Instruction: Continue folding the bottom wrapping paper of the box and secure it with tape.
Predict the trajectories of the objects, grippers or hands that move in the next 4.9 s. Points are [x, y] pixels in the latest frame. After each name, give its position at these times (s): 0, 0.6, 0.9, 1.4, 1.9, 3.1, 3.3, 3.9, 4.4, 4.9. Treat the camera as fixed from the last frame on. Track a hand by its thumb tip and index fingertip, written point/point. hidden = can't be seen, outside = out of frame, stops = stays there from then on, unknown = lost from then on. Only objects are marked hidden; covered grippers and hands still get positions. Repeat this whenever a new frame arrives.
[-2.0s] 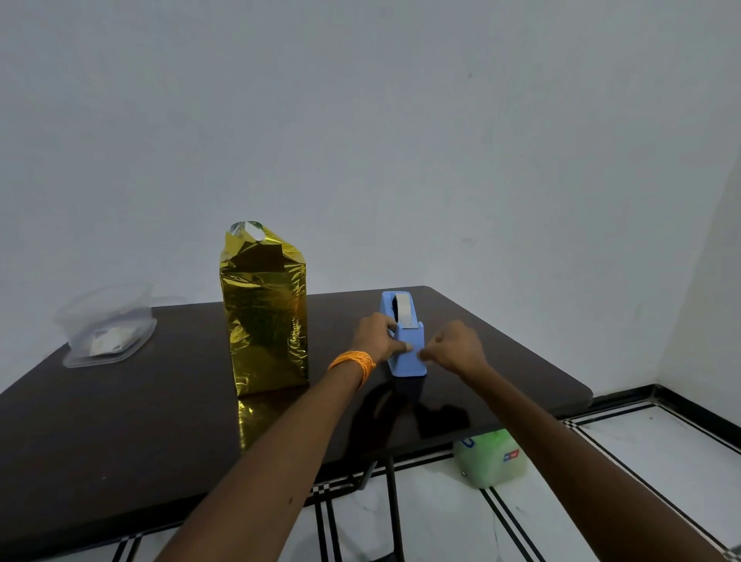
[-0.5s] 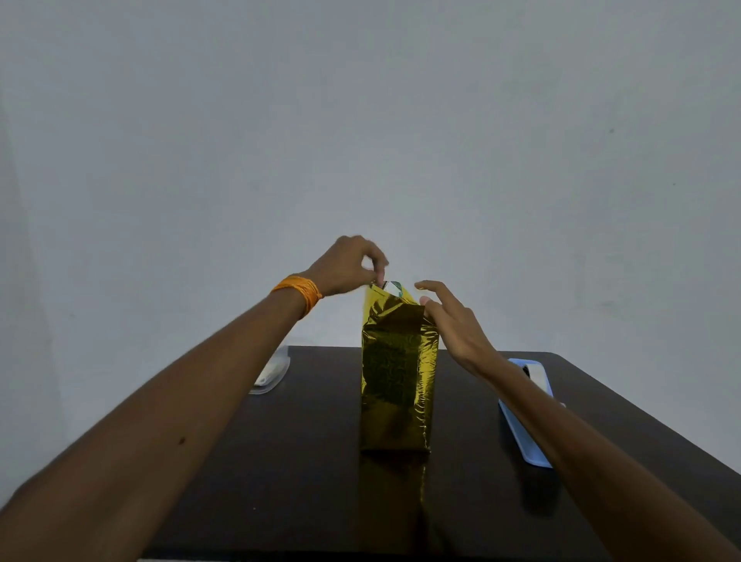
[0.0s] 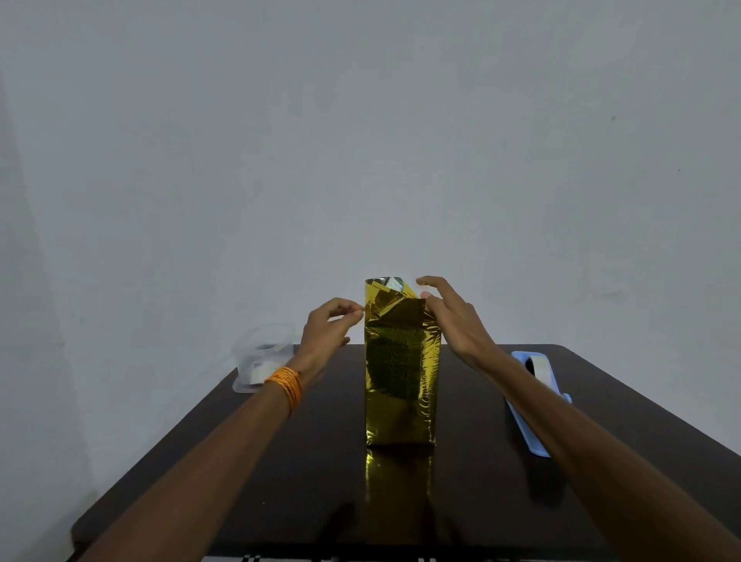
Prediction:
left hand: [358, 312]/[363, 312] [400, 315]/[401, 314] [400, 314]/[402, 313] [401, 314]/[403, 310] [401, 314]/[403, 307] [402, 313]/[403, 306] [399, 291]/[401, 290] [401, 316]/[385, 286] [366, 296]/[357, 280] [453, 267]/[460, 259]
right hand: [427, 289]/[415, 281] [427, 291]/[418, 280] [423, 289]/[417, 276] [420, 286]/[419, 289] [400, 299]/[387, 267] [405, 311]/[416, 293] [407, 313]/[417, 298] [407, 314]/[415, 302] [405, 304]/[417, 300] [492, 308]/[491, 311]

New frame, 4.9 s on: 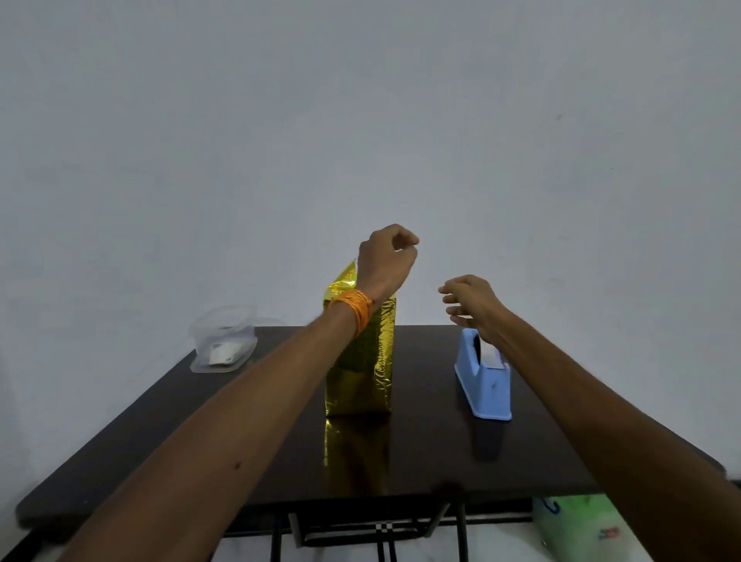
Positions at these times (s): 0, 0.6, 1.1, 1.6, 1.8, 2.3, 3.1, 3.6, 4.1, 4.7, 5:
left hand: [408, 249]/[415, 242] [491, 385]/[479, 377] [495, 387]/[477, 377] [497, 388]/[478, 376] [497, 388]/[478, 378] [482, 384]/[472, 367] [360, 225]/[377, 235] [360, 280]/[360, 269] [361, 257]/[358, 268] [357, 257]/[352, 266] [368, 268]/[364, 269]
right hand: [444, 289]/[443, 292] [498, 356]/[502, 365] [489, 360]/[495, 364] [494, 360]/[499, 370] [495, 372]/[502, 385] [504, 366]/[510, 379] [372, 310]/[374, 266] [370, 284]/[382, 253] [374, 283]/[391, 243] [360, 275]/[376, 237] [363, 271]/[380, 235]

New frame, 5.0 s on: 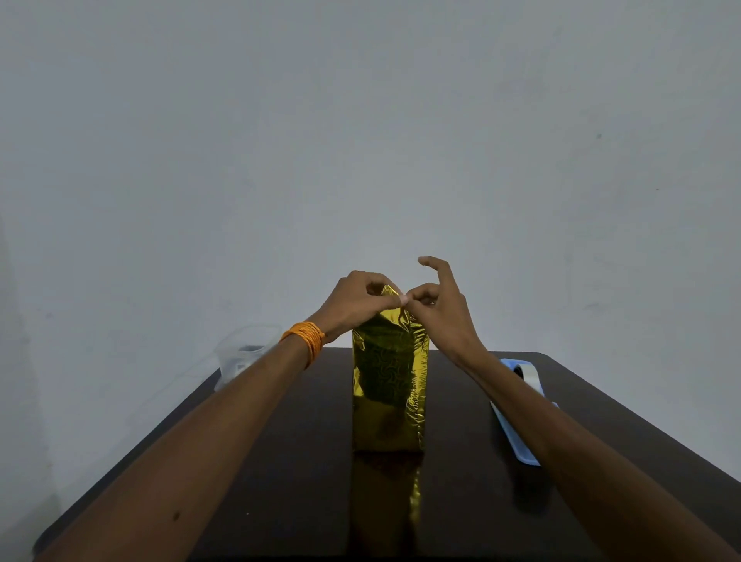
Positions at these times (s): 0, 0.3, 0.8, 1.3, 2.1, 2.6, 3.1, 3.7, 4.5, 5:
left hand: [406, 294]/[401, 294] [400, 289]/[399, 291] [403, 296]/[398, 301] [402, 313]/[393, 313] [395, 311]/[380, 299] [394, 315]/[394, 313] stops
right hand: [401, 297]/[419, 259] [413, 297]/[427, 270] [427, 316]/[437, 288] [427, 316]/[446, 282] [404, 322]/[426, 299] [405, 322]/[429, 299] [427, 298]/[434, 294] [417, 292]/[411, 294] [400, 313]/[386, 287] [402, 319]/[385, 289]

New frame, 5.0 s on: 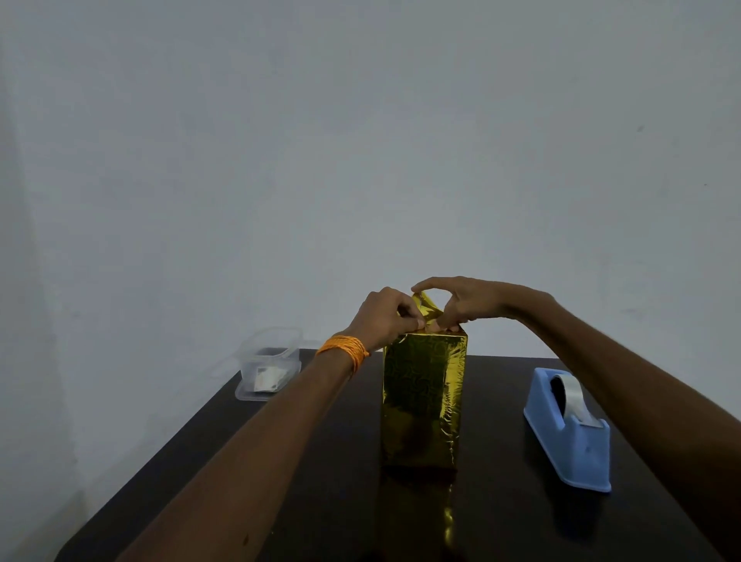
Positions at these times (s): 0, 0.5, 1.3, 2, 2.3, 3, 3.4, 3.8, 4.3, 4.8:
left hand: [421, 320]/[421, 320] [419, 319]/[419, 318] [419, 319]/[418, 318] [455, 297]/[463, 297] [545, 344]/[552, 344] [588, 446]/[563, 432] stops
right hand: [433, 324]/[414, 291] [427, 321]/[433, 301] [455, 310]/[456, 315] [547, 343]/[554, 342] [585, 368]/[593, 383] [585, 422]/[594, 426] [583, 403]/[594, 423] [586, 411]/[596, 422] [588, 428]/[593, 437] [604, 456]/[615, 471]

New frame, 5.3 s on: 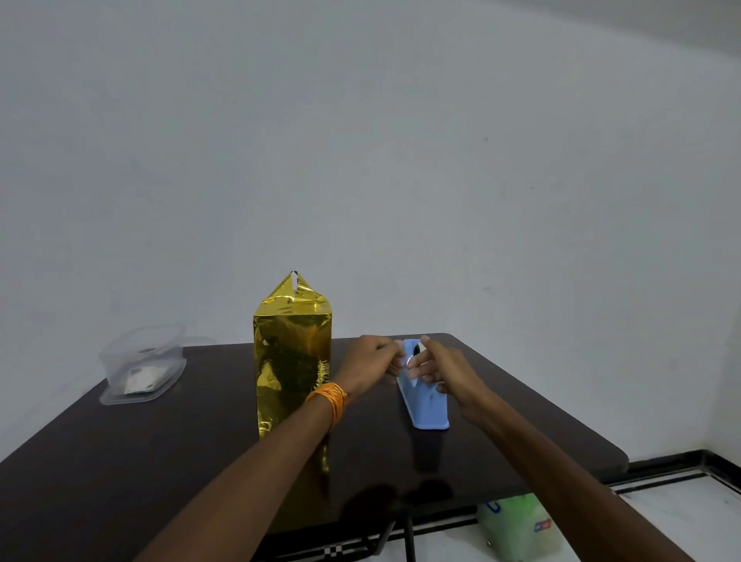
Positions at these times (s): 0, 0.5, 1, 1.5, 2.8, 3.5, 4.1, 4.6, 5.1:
strip of clear tape: [405, 366] [376, 353] [340, 303] [277, 292] hidden hidden hidden hidden hidden
left hand: [399, 344]/[402, 358] [375, 339]/[370, 342] [337, 295]/[334, 297] [276, 286]/[269, 289] [274, 292]/[260, 300] [273, 306]/[278, 316] [270, 302]/[279, 312] [263, 298]/[256, 314] [248, 290]/[270, 317]
right hand: [426, 339]/[410, 369] [397, 318]/[374, 349] [381, 305]/[374, 324] [296, 305]/[313, 302] [299, 310]/[311, 313] [299, 309]/[312, 313] [302, 310]/[316, 313] [279, 309]/[290, 301] [264, 317]/[310, 304]

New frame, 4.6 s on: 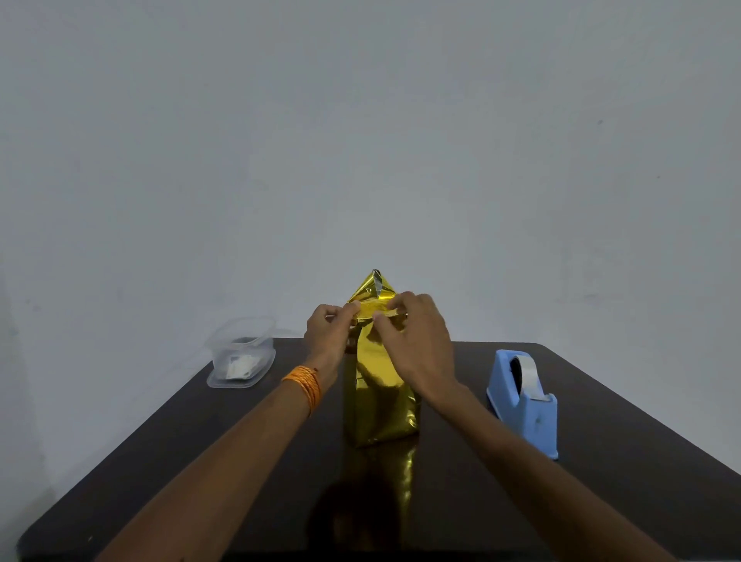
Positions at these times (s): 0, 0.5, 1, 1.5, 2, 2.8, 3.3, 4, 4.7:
left hand: [358, 298]/[349, 314] [346, 290]/[366, 318] [367, 318]/[358, 300] [360, 297]/[360, 303] [355, 285]/[357, 291] [483, 330]/[476, 341] [543, 416]/[523, 410] [548, 420]/[525, 413] [547, 420]/[519, 416]
right hand: [378, 311]/[388, 304] [361, 319]/[405, 307] [392, 328]/[399, 307] [399, 302]/[400, 310] [401, 297]/[393, 301] [529, 344]/[524, 350] [542, 386]/[540, 393] [528, 377]/[537, 387] [551, 420]/[567, 434]

